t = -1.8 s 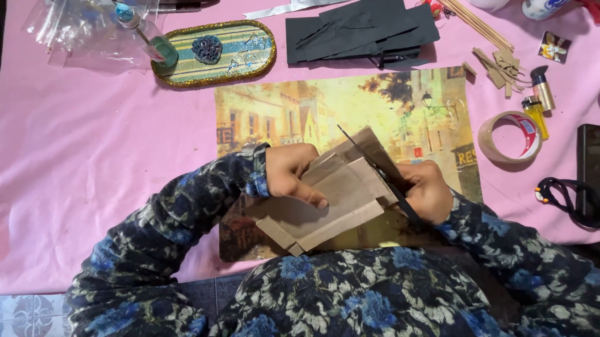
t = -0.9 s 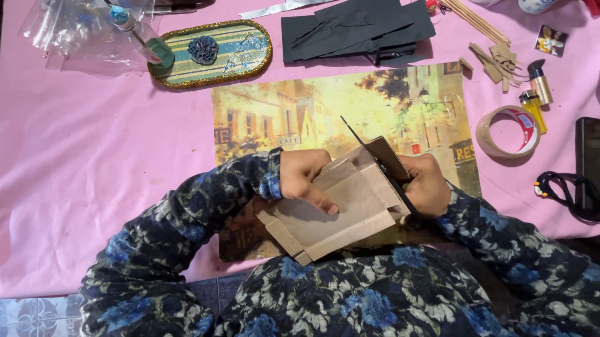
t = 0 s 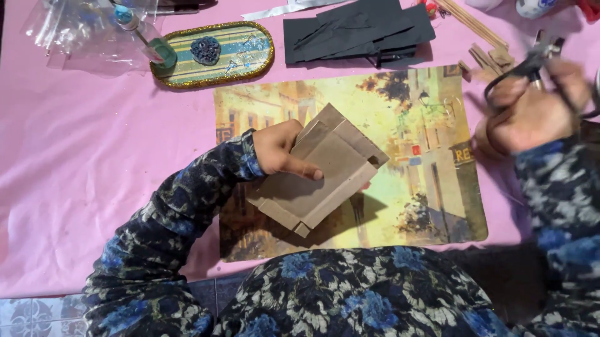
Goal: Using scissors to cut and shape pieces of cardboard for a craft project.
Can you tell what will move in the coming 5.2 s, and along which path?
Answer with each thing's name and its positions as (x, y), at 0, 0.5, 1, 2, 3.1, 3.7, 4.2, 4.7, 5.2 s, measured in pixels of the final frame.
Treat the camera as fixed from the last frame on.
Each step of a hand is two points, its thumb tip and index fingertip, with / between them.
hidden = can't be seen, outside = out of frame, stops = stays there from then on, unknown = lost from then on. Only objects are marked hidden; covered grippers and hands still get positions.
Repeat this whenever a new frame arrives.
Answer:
folded brown cardboard piece: (319, 170) (321, 138) (319, 130) (318, 120) (323, 118) (323, 120) (323, 121) (325, 120) (331, 147)
black-handled scissors: (534, 64) (411, 101) (393, 75) (390, 87) (394, 86) (391, 85) (392, 85) (394, 84) (440, 68)
wide cardboard strip: (450, 122) (499, 90) stops
left hand: (320, 179)/(318, 173) (321, 147)/(326, 130) (336, 126)/(325, 120) (321, 123)/(309, 128) (315, 135)/(317, 120) (315, 140)/(317, 116) (316, 137)/(316, 131) (317, 136)/(320, 121) (313, 154)/(320, 150)
right hand: (548, 66)/(480, 65) (373, 148)/(381, 128) (348, 116)/(365, 98) (355, 129)/(370, 114) (360, 126)/(376, 111) (360, 126)/(373, 112) (359, 130)/(374, 112) (361, 125)/(377, 110) (431, 57)/(415, 74)

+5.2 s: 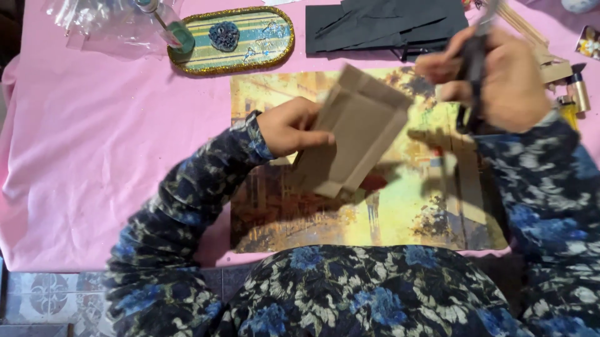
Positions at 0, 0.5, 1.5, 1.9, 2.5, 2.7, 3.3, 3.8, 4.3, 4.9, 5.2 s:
folded brown cardboard piece: (352, 131) (342, 155) (301, 55) (264, 29) (258, 28) (261, 30) (263, 34) (261, 33) (274, 41) (292, 56) (301, 61)
black-handled scissors: (478, 47) (420, 64) (426, 80) (367, 125) (368, 128) (368, 126) (367, 126) (368, 122) (371, 120) (379, 128) (382, 127)
left hand: (334, 138)/(341, 134) (334, 137)/(342, 128) (318, 72)/(303, 62) (285, 39)/(266, 28) (280, 36)/(259, 21) (285, 41)/(265, 29) (288, 44)/(269, 32) (285, 45)/(265, 31) (293, 59)/(275, 46) (308, 78)/(293, 67) (317, 80)/(302, 68)
right hand: (469, 34)/(449, 53) (383, 130)/(404, 96) (373, 105)/(390, 91) (363, 166)/(353, 136) (359, 163)/(352, 145) (358, 160)/(354, 141) (356, 159)/(352, 140) (347, 159)/(356, 146) (354, 151)/(357, 144) (362, 143)/(364, 139) (360, 142)/(365, 133)

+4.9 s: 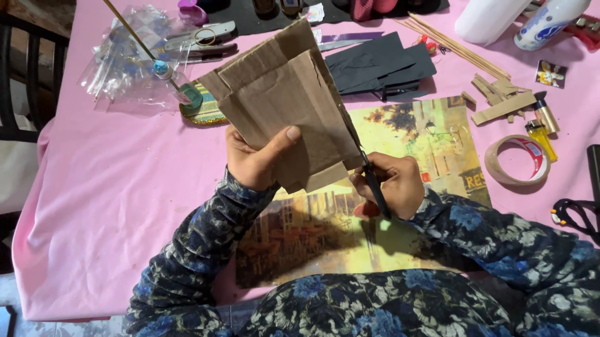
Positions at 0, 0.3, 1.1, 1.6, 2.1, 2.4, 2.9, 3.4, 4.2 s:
folded brown cardboard piece: (286, 110) (294, 113) (304, 120) (310, 130) (315, 135) (318, 138) (323, 142) (333, 152) (339, 160)
black-handled scissors: (367, 165) (370, 164) (375, 166) (376, 164) (379, 161) (378, 160) (381, 154) (385, 155) (392, 161)
left hand: (301, 126)/(288, 118) (308, 128)/(295, 119) (318, 144)/(305, 133) (324, 148)/(310, 137) (328, 154)/(315, 142) (330, 153)/(318, 143) (336, 159)/(325, 150) (345, 166)/(334, 155) (352, 173)/(342, 168)
right hand: (353, 178)/(354, 175) (351, 177)/(356, 170) (362, 177)/(369, 173) (353, 184)/(367, 168) (347, 193)/(364, 163) (350, 192)/(367, 164) (351, 172)/(370, 161) (355, 168)/(371, 154) (384, 165)/(395, 163)

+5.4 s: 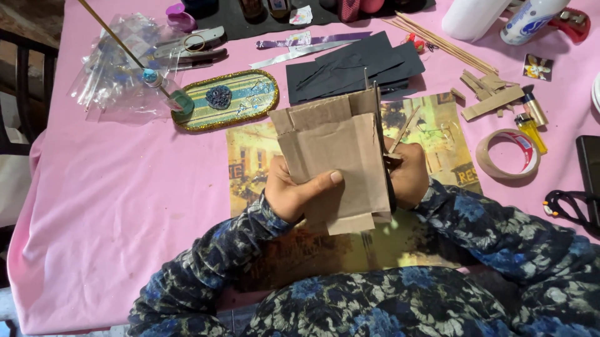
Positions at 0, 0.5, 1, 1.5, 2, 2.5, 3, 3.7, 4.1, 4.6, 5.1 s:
folded brown cardboard piece: (335, 161) (331, 160) (337, 163) (344, 172) (341, 172) (314, 138) (328, 147) (337, 154) (331, 154) (339, 129) (350, 117)
black-handled scissors: (384, 154) (379, 152) (383, 143) (390, 139) (402, 132) (440, 159) (403, 94) (406, 94) (393, 98) (409, 89) (424, 81)
thin cardboard sliver: (404, 130) (404, 129) (405, 130) (404, 144) (376, 96) (391, 145) stops
left hand: (344, 175)/(335, 171) (339, 172)/(331, 168) (346, 177)/(339, 173) (356, 181)/(346, 179) (355, 180)/(344, 177) (320, 154)/(315, 150) (331, 161)/(328, 149) (331, 156)/(322, 174) (314, 135)/(304, 172) (305, 145)/(305, 149) (338, 180)/(325, 132)
right hand: (351, 171)/(366, 167) (350, 165)/(367, 162) (358, 162)/(371, 166) (359, 152)/(382, 164) (382, 138)/(385, 146) (432, 181)/(441, 155) (369, 139)/(379, 115) (366, 144)/(375, 118) (360, 142)/(368, 122) (375, 118)/(386, 103) (388, 108)/(399, 93)

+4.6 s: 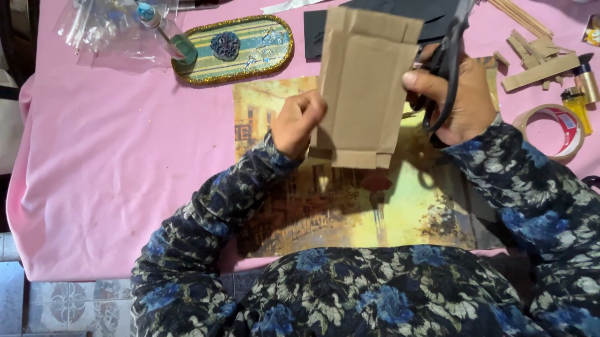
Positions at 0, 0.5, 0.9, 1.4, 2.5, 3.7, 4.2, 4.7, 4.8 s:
folded brown cardboard piece: (363, 89) (377, 76) (374, 77) (384, 75) (349, 123) (325, 123) (313, 146) stops
black-handled scissors: (452, 45) (473, 35) (470, 36) (483, 37) (439, 70) (464, 84) (407, 176) (398, 173) (398, 171)
left hand: (324, 105)/(321, 110) (356, 146)/(345, 93) (354, 142)/(346, 110) (359, 158)/(345, 86) (340, 130)/(332, 130) (317, 135)/(316, 132) (321, 160)/(309, 155) (323, 164)/(313, 158) (323, 165)/(313, 158)
right hand: (405, 79)/(420, 62) (423, 67)/(438, 49) (421, 73)/(436, 50) (428, 68)/(446, 49) (392, 114)/(407, 85) (454, 86)/(442, 97) (410, 221)/(400, 190) (393, 210)/(394, 186) (393, 208)/(395, 187)

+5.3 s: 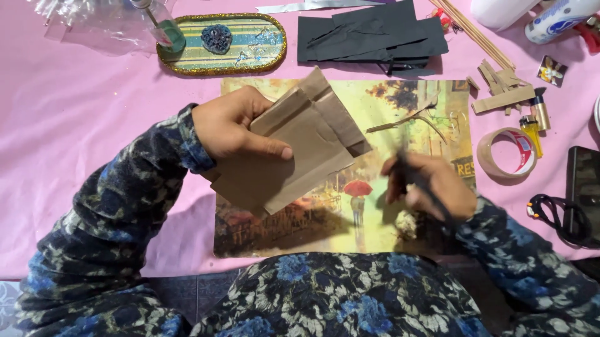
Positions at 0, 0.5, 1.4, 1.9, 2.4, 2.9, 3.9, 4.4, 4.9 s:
folded brown cardboard piece: (289, 145) (315, 181) (318, 79) (293, 71) (297, 75) (297, 75) (361, 93) (386, 62) (373, 57)
black-handled scissors: (405, 164) (363, 125) (431, 102) (372, 168) (365, 158) (366, 158) (429, 93) (461, 73) (372, 192)
left hand: (299, 160)/(287, 154) (324, 186)/(323, 177) (341, 117)/(327, 105) (322, 105)/(306, 82) (326, 109)/(311, 92) (322, 110)/(309, 96) (355, 144)/(344, 114) (350, 109)/(346, 100) (328, 81)/(309, 90)
right hand: (406, 199)/(384, 170) (355, 170)/(353, 135) (376, 137)/(390, 112) (370, 210)/(358, 182) (359, 197)/(349, 175) (355, 193)/(355, 172) (369, 130)/(375, 94) (385, 97)/(402, 125) (368, 231)/(363, 193)

